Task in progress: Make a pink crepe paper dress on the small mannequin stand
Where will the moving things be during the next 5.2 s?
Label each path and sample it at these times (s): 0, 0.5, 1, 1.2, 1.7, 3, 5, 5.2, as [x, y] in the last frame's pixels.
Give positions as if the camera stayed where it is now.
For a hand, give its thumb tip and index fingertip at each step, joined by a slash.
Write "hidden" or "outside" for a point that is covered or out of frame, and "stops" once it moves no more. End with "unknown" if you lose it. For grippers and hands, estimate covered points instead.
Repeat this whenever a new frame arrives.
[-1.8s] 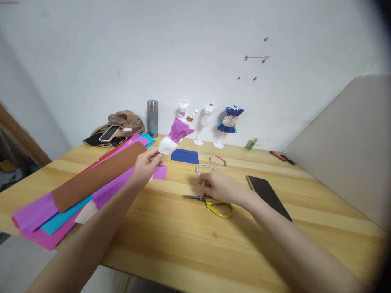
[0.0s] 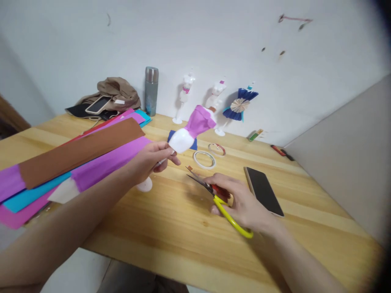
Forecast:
small white mannequin with pink crepe paper bodice: [190, 133] [199, 145] [213, 96] [210, 105] [205, 102] [202, 104] [199, 112] [202, 114]
scissors with red and yellow handles: [218, 198] [206, 198] [262, 153] [286, 99] [277, 98] [273, 94] [195, 167] [195, 167]
left hand: [177, 151]/[174, 156] [182, 177]/[181, 167] [195, 124]/[191, 121] [193, 123]/[191, 123] [189, 116]/[185, 121] [186, 115]/[186, 119] [184, 120]/[183, 122] [187, 120]/[186, 123]
right hand: [203, 207]/[201, 190] [194, 207]/[194, 195] [237, 170]/[220, 155] [282, 108]/[245, 110] [279, 105]/[243, 109] [279, 101]/[232, 113] [216, 123]/[223, 134] [247, 104]/[245, 120]

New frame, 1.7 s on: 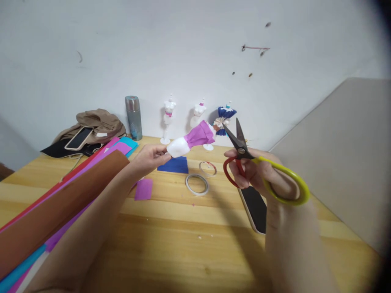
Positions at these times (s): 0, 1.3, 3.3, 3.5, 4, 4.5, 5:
small white mannequin with pink crepe paper bodice: [188, 142] [186, 141] [184, 147] [187, 149] [192, 153] [189, 150] [194, 155]
scissors with red and yellow handles: [254, 161] [246, 162] [187, 210] stops
left hand: [174, 159]/[171, 161] [171, 155]/[172, 157] [170, 159]/[170, 158] [173, 158]/[173, 159] [176, 160]/[176, 162] [176, 162]/[175, 164] [176, 165]/[178, 165]
right hand: [257, 162]/[225, 154] [256, 163]/[215, 160] [201, 163]/[211, 173] [228, 149]/[228, 161] [221, 153]/[224, 162] [226, 153]/[234, 171] [220, 151]/[226, 153]

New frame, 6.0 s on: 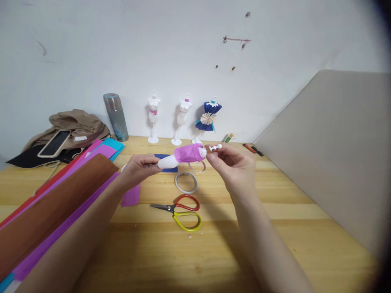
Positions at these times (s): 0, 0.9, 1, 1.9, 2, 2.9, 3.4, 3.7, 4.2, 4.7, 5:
small white mannequin with pink crepe paper bodice: [177, 157] [178, 156] [179, 156] [179, 155] [180, 155] [168, 131] [166, 155] [168, 160] [170, 164] stops
left hand: [162, 169]/[165, 168] [162, 169]/[165, 168] [164, 170]/[166, 169] [167, 172]/[165, 173] [167, 173]/[164, 175] [156, 153]/[158, 162] [170, 176]/[164, 168] [170, 180]/[164, 170] [173, 181]/[166, 176] [174, 181]/[166, 175] [173, 184]/[168, 164]
right hand: [204, 152]/[206, 152] [210, 150]/[204, 156] [211, 150]/[206, 155] [227, 165]/[224, 179] [220, 158]/[222, 173] [177, 172]/[181, 177] [163, 177]/[162, 171] [163, 179]/[161, 174] [165, 178]/[166, 170] [170, 168]/[169, 165] [168, 172]/[167, 165]

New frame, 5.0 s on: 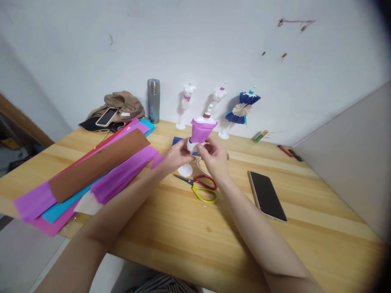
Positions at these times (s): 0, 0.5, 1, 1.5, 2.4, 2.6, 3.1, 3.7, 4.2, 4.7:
left hand: [198, 158]/[195, 142] [193, 146]/[190, 139] [191, 141]/[188, 132] [198, 141]/[192, 136] [199, 141]/[192, 138] [199, 140]/[191, 138] [197, 141]/[192, 139] [197, 141]/[193, 140] [198, 140]/[191, 140] [199, 138]/[193, 137]
right hand: [197, 144]/[196, 140] [197, 146]/[195, 141] [197, 146]/[195, 140] [197, 145]/[194, 139] [198, 139]/[197, 140] [198, 140]/[196, 140] [200, 140]/[196, 141] [199, 139]/[197, 142] [200, 139]/[198, 147] [199, 142]/[198, 142]

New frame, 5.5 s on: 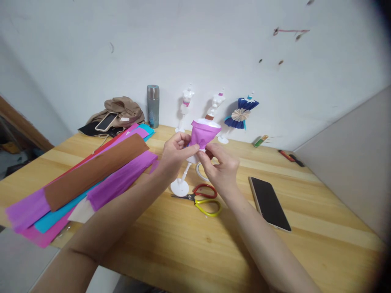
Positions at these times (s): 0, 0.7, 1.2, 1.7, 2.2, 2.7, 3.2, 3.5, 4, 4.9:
small white mannequin with pink crepe paper bodice: [199, 146] [200, 144] [199, 146] [198, 146] [197, 146] [196, 146] [194, 147] [195, 146] [193, 145] [191, 150]
left hand: [199, 146]/[190, 143] [199, 143]/[194, 141] [198, 144]/[193, 142] [198, 143]/[194, 134] [200, 148]/[196, 143] [198, 146]/[192, 130] [199, 147]/[191, 133] [199, 147]/[187, 126] [198, 148]/[187, 124] [188, 138]/[188, 135]
right hand: [199, 150]/[197, 153] [202, 149]/[199, 149] [201, 150]/[199, 154] [199, 149]/[197, 151] [198, 149]/[197, 152] [196, 149]/[196, 151] [194, 151]/[195, 156] [195, 150]/[195, 153] [191, 155]/[190, 152] [186, 160]/[187, 159]

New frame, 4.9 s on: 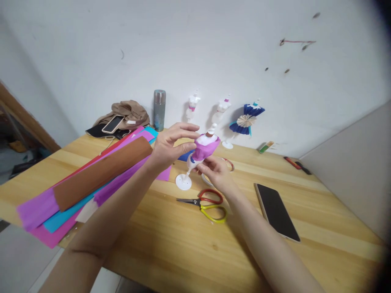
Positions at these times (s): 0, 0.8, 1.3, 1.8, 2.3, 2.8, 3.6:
left hand: [199, 143]/[199, 140] [199, 142]/[200, 142] [194, 133]/[197, 139] unknown

